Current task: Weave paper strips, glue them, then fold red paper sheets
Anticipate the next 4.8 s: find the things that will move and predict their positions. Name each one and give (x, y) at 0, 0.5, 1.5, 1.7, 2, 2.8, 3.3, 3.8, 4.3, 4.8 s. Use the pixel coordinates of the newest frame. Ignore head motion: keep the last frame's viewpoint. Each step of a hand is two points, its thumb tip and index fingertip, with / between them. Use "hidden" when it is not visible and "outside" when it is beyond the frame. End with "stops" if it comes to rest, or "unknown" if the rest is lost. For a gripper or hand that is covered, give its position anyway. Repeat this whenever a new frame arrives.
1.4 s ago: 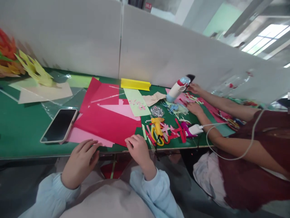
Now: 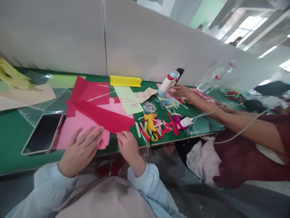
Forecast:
red paper sheet with a creased edge: (103, 117) (109, 116) (104, 135) (104, 136) (103, 135) (104, 137) (104, 137) (104, 138) stops
left hand: (95, 145)/(106, 134) (87, 145)/(94, 135) (81, 158)/(84, 151) (87, 159)/(91, 154) (90, 159)/(95, 155) (123, 174)/(122, 177) (120, 167)/(118, 175) (120, 170)/(115, 181) (118, 172)/(111, 191) (119, 172)/(111, 190)
right hand: (119, 137)/(115, 134) (129, 130)/(128, 132) (122, 144)/(121, 145) (122, 145)/(124, 152) (125, 144)/(129, 155) (123, 159)/(124, 161) (121, 164)/(122, 168) (120, 171)/(121, 174) (118, 174)/(120, 177) (119, 176)/(121, 176)

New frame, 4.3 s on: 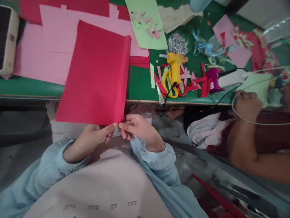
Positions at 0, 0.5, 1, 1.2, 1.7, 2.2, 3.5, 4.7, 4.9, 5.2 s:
red paper sheet with a creased edge: (97, 74) (98, 73) (102, 90) (101, 96) (93, 92) (95, 64) (94, 76) (73, 58) (65, 58) (54, 49)
left hand: (116, 123)/(107, 139) (117, 123)/(106, 138) (113, 138)/(107, 142) (107, 141)/(107, 138) (103, 139)/(102, 137) (82, 97)/(82, 108) unknown
right hand: (115, 125)/(119, 128) (116, 126)/(120, 127) (119, 115)/(124, 119) (120, 111)/(125, 117) (121, 84)/(126, 92) (122, 34)/(128, 35) unknown

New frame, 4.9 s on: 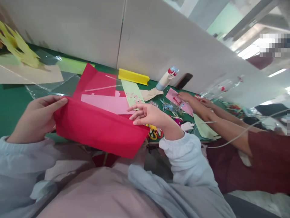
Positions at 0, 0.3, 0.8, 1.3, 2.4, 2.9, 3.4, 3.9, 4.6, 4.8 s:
red paper sheet with a creased edge: (101, 128) (98, 126) (103, 128) (108, 130) (106, 130) (103, 136) (104, 140) (106, 139) stops
left hand: (70, 101)/(68, 102) (66, 102)/(63, 103) (71, 111)/(69, 107) (72, 118)/(70, 114) (69, 117)/(70, 114) (70, 117)/(68, 114) (73, 118)/(69, 117) (76, 118)/(72, 118) (74, 119)/(72, 118) (73, 119)/(71, 118)
right hand: (134, 125)/(127, 113) (140, 126)/(131, 112) (145, 122)/(138, 109) (145, 118)/(142, 108) (146, 120)/(143, 108) (143, 122)/(140, 110) (139, 123)/(136, 113) (136, 121)/(133, 113) stops

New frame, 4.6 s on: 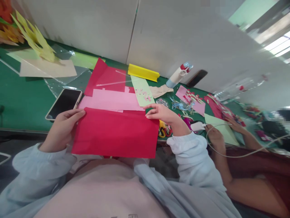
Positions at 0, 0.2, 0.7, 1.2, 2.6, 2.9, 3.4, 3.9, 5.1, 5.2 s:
red paper sheet with a creased edge: (118, 133) (117, 134) (117, 135) (116, 134) (114, 141) (120, 135) (122, 134) (119, 134) (111, 131) (111, 130)
left hand: (88, 112)/(85, 111) (87, 112)/(85, 111) (87, 112)/(84, 110) (87, 113)/(84, 111) (99, 115)/(98, 119) (100, 118)/(98, 110) (100, 117)/(98, 118) (101, 118)/(99, 122) (90, 114)/(82, 107) (89, 114)/(82, 105)
right hand: (146, 119)/(143, 110) (147, 119)/(143, 110) (147, 119)/(143, 110) (147, 121)/(143, 110) (107, 118)/(104, 120) (108, 119)/(107, 123) (111, 121)/(109, 119) (112, 120)/(113, 124) (133, 119)/(134, 121) (134, 119)/(135, 121)

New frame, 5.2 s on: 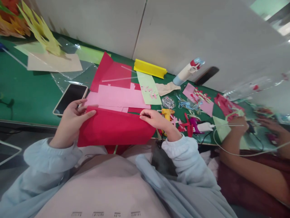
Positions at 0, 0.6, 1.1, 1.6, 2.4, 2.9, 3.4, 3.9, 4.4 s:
red paper sheet with a creased edge: (117, 127) (118, 129) (116, 127) (111, 125) (108, 124) (111, 127) (115, 124) (115, 124) (116, 127)
left hand: (96, 110)/(88, 101) (93, 109)/(89, 100) (91, 108)/(87, 99) (84, 106)/(81, 97) (78, 107)/(72, 95) (81, 108)/(74, 96) (84, 109)/(79, 99) (85, 110)/(80, 102) (86, 110)/(82, 103)
right hand: (140, 117)/(141, 118) (141, 120)/(140, 119) (145, 122)/(142, 117) (146, 126)/(146, 117) (150, 122)/(151, 118) (151, 122)/(152, 118) (151, 122)/(152, 118) (151, 123)/(152, 117) (151, 123)/(153, 117)

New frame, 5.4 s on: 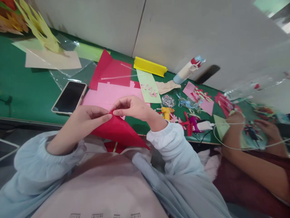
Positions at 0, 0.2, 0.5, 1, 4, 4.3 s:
red paper sheet with a creased edge: (119, 131) (119, 134) (120, 136) (121, 137) (111, 138) (110, 133)
left hand: (112, 115)/(111, 120) (112, 118)/(110, 123) (112, 119)/(111, 123) (111, 118)/(110, 123) (111, 121)/(108, 123) (112, 112)/(108, 109)
right hand: (112, 116)/(111, 112) (113, 117)/(111, 115) (111, 118)/(112, 116) (114, 120)/(114, 116) (116, 122)/(117, 118) (116, 117)/(118, 114)

